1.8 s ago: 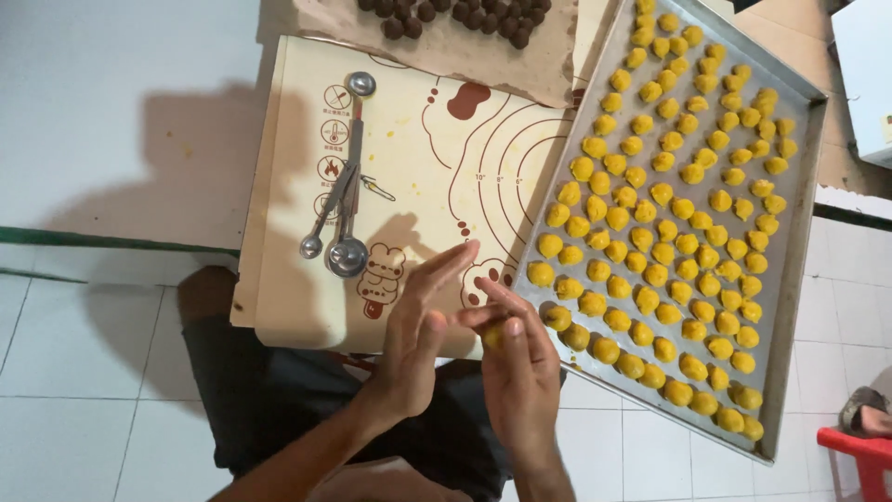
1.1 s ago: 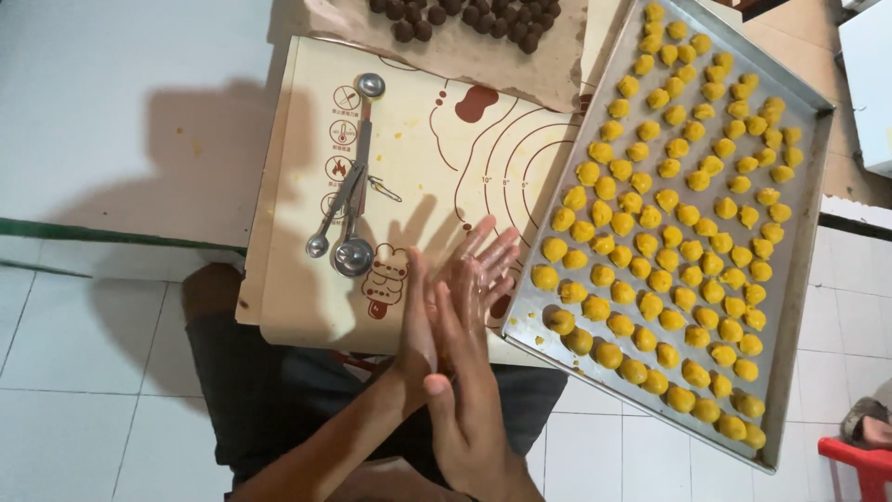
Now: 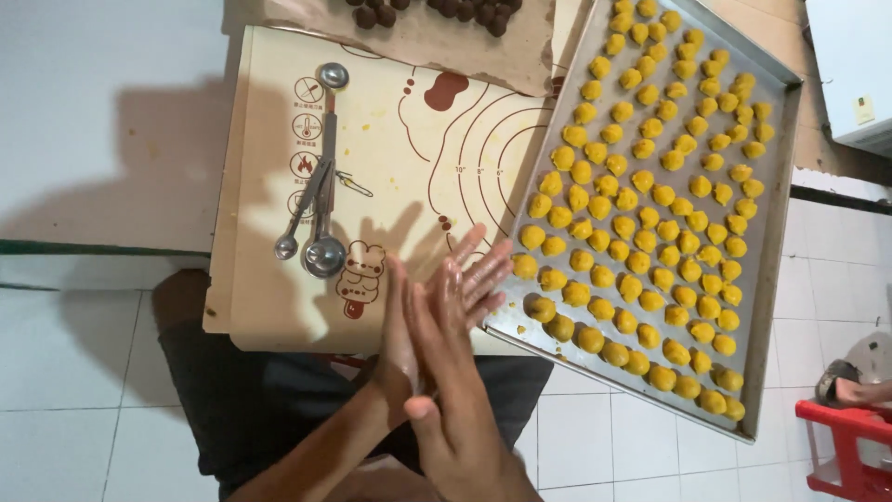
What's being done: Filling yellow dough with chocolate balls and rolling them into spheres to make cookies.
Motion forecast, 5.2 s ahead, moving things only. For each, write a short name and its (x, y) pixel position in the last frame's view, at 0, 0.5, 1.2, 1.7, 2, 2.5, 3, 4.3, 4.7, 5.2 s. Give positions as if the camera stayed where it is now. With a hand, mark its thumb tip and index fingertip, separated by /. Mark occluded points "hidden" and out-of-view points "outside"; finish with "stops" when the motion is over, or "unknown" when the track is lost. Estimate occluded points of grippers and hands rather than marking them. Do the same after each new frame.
filled yellow dough ball: hidden (445, 346) (425, 362) (441, 354) (440, 365) (497, 326) (498, 343) (477, 334) (480, 335) (472, 353)
left hand: (384, 281)/(470, 235) (403, 287)/(483, 241) (376, 259)/(476, 224) (381, 281)/(477, 240) (361, 282)/(471, 235) (462, 327)/(461, 269) (484, 357)/(495, 332) (469, 346)/(471, 332) (473, 352)/(478, 326) (455, 367)/(476, 341)
right hand: (421, 390)/(413, 286) (447, 362)/(449, 264) (430, 404)/(430, 301) (431, 378)/(435, 287) (426, 384)/(425, 307) (522, 313)/(486, 279) (513, 327)/(468, 292) (486, 338)/(456, 310) (487, 340)/(456, 306) (483, 355)/(448, 318)

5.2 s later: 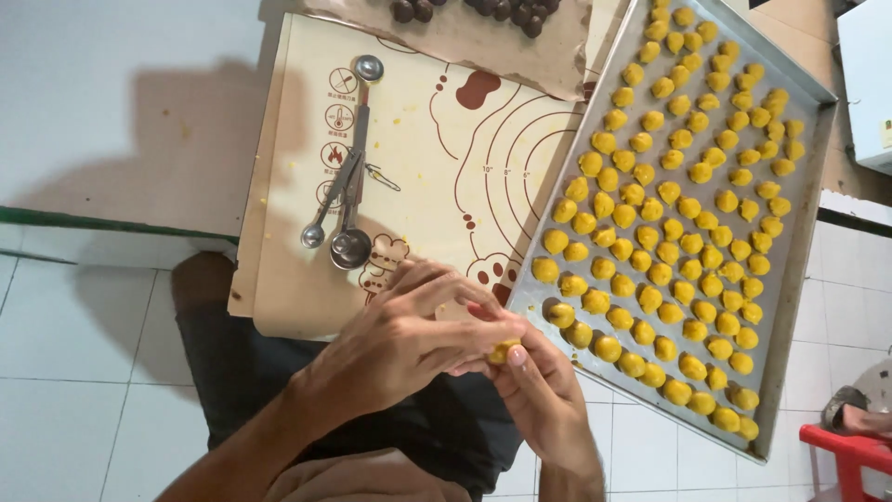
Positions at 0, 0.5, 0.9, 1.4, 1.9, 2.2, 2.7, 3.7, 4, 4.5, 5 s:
filled yellow dough ball: (503, 350) (502, 352) (508, 328) (501, 332) (501, 335) (498, 334) (503, 326) (508, 318) (507, 321) (500, 319) (452, 321)
left hand: (487, 362)/(510, 338) (482, 362)/(503, 341) (499, 341)/(502, 308) (500, 342)/(507, 313) (502, 341)/(510, 318) (508, 353)/(510, 316) (500, 335)/(503, 311) (514, 330)/(516, 306) (516, 340)/(512, 309) (438, 304)/(458, 238) (422, 287)/(474, 224)
right hand: (512, 353)/(478, 314) (516, 354)/(484, 317) (511, 342)/(487, 294) (513, 335)/(487, 293) (513, 330)/(479, 289) (517, 325)/(483, 288) (521, 317)/(487, 275) (526, 319)/(496, 266) (530, 319)/(500, 271) (508, 317)/(490, 266) (460, 317)/(463, 261)

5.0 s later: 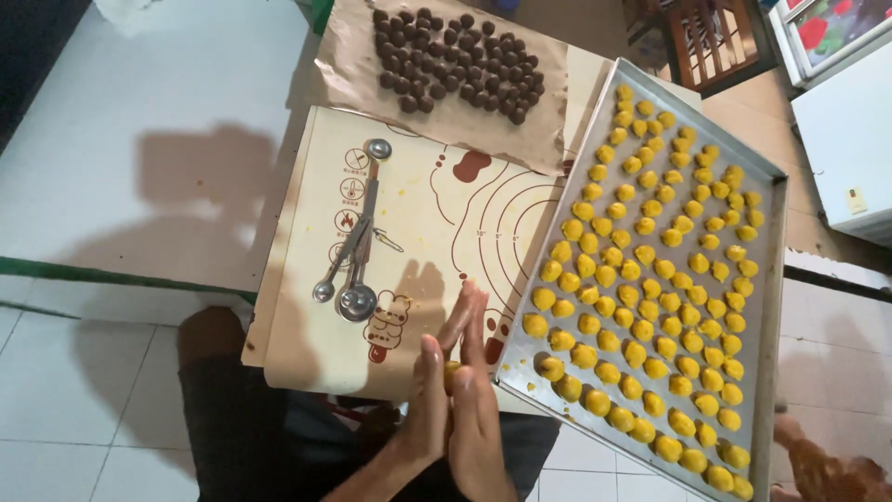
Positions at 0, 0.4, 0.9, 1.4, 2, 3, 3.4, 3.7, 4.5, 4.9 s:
filled yellow dough ball: (452, 375) (424, 388) (456, 351) (460, 352) hidden (464, 374) (464, 373) (461, 376) (461, 373) (457, 388)
left hand: (425, 342)/(471, 287) (362, 313)/(440, 258) (437, 334)/(456, 298) (456, 377)/(469, 342) (452, 367)/(490, 354) (455, 375)/(489, 355) (462, 393)/(483, 346) (464, 403)/(480, 357) (460, 398)/(473, 362) (434, 379)/(450, 389)
right hand: (459, 371)/(461, 320) (423, 413)/(420, 346) (463, 353)/(450, 315) (474, 314)/(447, 330) (485, 325)/(458, 337) (485, 340)/(436, 344) (487, 345)/(451, 346) (491, 349)/(446, 351) (503, 377)/(458, 350) (474, 410)/(482, 361)

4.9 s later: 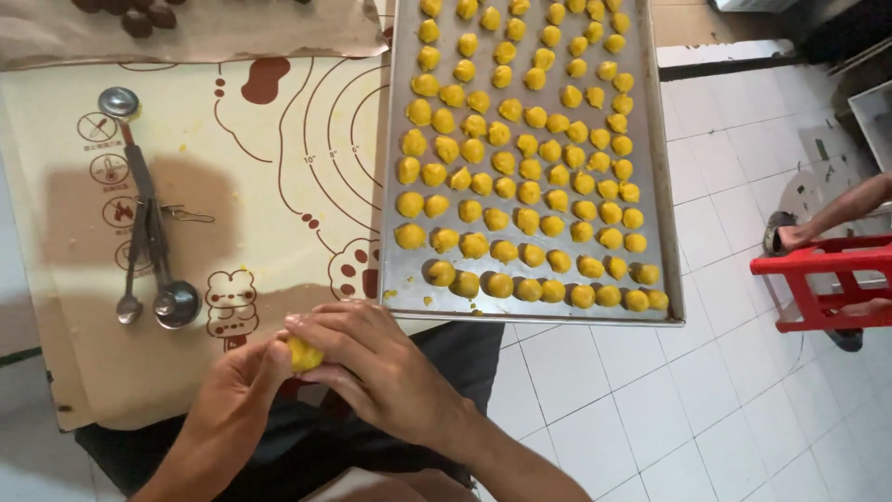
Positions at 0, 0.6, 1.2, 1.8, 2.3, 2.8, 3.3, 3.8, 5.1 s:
filled yellow dough ball: (302, 351) (315, 352) (309, 341) (354, 337) (356, 345) (360, 348) (357, 345) (356, 343) (363, 369)
left hand: (286, 348)/(323, 345) (295, 343)/(334, 365) (291, 344)/(337, 323) (315, 374)/(316, 319) (331, 387)/(351, 348) (349, 376)/(350, 360) (362, 369)/(351, 336) (353, 359)/(338, 324) (363, 387)/(349, 373)
right hand: (308, 376)/(291, 322) (315, 385)/(289, 345) (316, 368)/(309, 312) (366, 352)/(340, 306) (371, 360)/(349, 337) (374, 348)/(341, 319) (361, 357)/(343, 314) (382, 348)/(358, 309) (359, 399)/(348, 341)

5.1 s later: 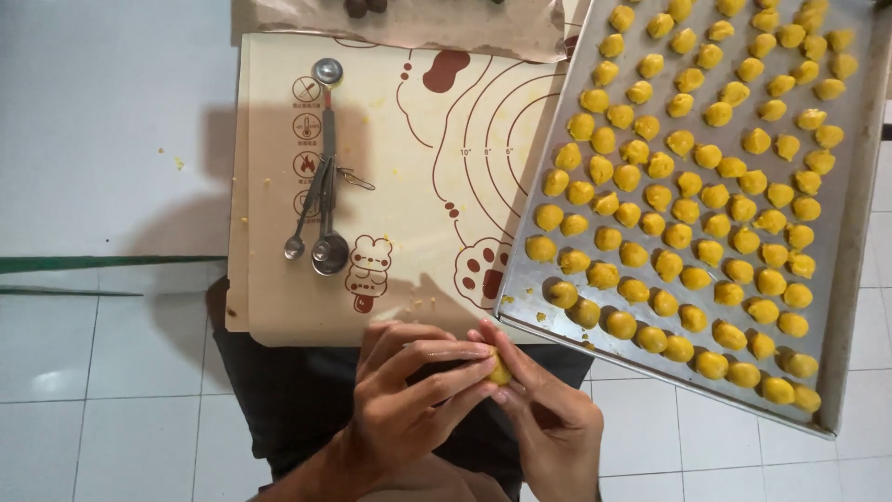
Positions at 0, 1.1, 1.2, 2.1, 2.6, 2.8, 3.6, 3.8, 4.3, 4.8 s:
filled yellow dough ball: (498, 368) hidden hidden (526, 290) stops
plain yellow dough piece: (541, 248) (541, 248) (541, 248) (541, 248) (541, 248) (545, 236) (468, 329) (466, 315) (480, 247) (481, 247)
dark chocolate ball: (355, 7) (355, 7) (355, 7) (355, 7) (355, 7) (355, 7) (372, 6) (376, 6) (414, 86) (423, 196)
left hand: (498, 386)/(494, 369) (468, 331)/(486, 303) (478, 324)/(492, 301) (474, 306)/(487, 285) (393, 243)/(400, 220) (363, 203)/(369, 181) (378, 3)/outside (387, 13)/outside (414, 101)/(410, 87) (425, 215)/(429, 179)
right hand: (486, 394)/(489, 337) (525, 316)/(520, 282) (534, 319)/(520, 277) (556, 292)/(550, 247) (539, 256)/(550, 232) (547, 254)/(557, 239) (473, 327)/(456, 311) (473, 315)/(457, 301) (487, 248)/(474, 231) (491, 248)/(483, 238)

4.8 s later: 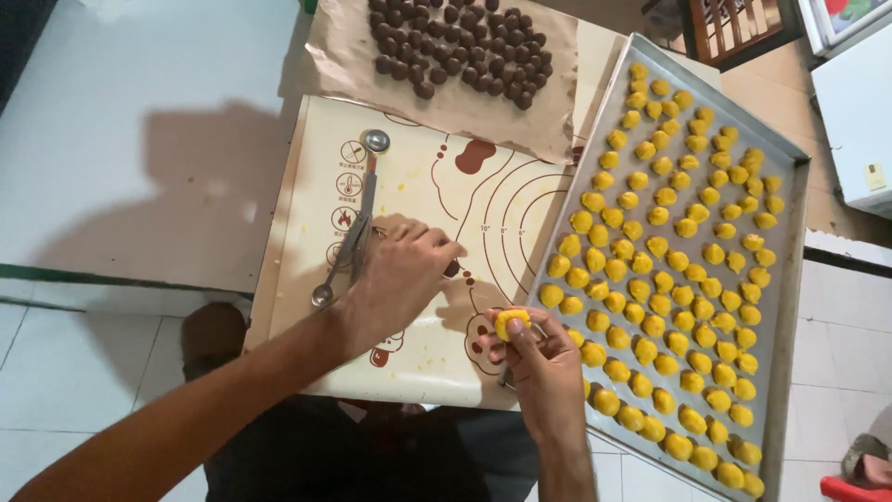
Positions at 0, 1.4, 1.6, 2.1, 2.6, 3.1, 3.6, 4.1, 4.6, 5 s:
plain yellow dough piece: (511, 323) (406, 318) (406, 309) (419, 311) (419, 312) (428, 328) (418, 325) (404, 337) (403, 346) (386, 344)
left hand: (449, 284)/(458, 253) (355, 262)/(442, 237) (356, 259)/(444, 233) (363, 252)/(454, 230) (355, 255)/(451, 227) (368, 263)/(467, 239) (349, 274)/(450, 237) (336, 278)/(440, 244) (328, 293)/(436, 255) (308, 293)/(405, 243)
right hand: (514, 324)/(505, 314) (431, 370)/(409, 322) (428, 380)/(397, 334) (448, 369)/(421, 317) (454, 389)/(414, 334) (473, 390)/(432, 331) (439, 412)/(404, 332) (459, 401)/(416, 346) (441, 422)/(393, 370) (457, 290)/(445, 251)

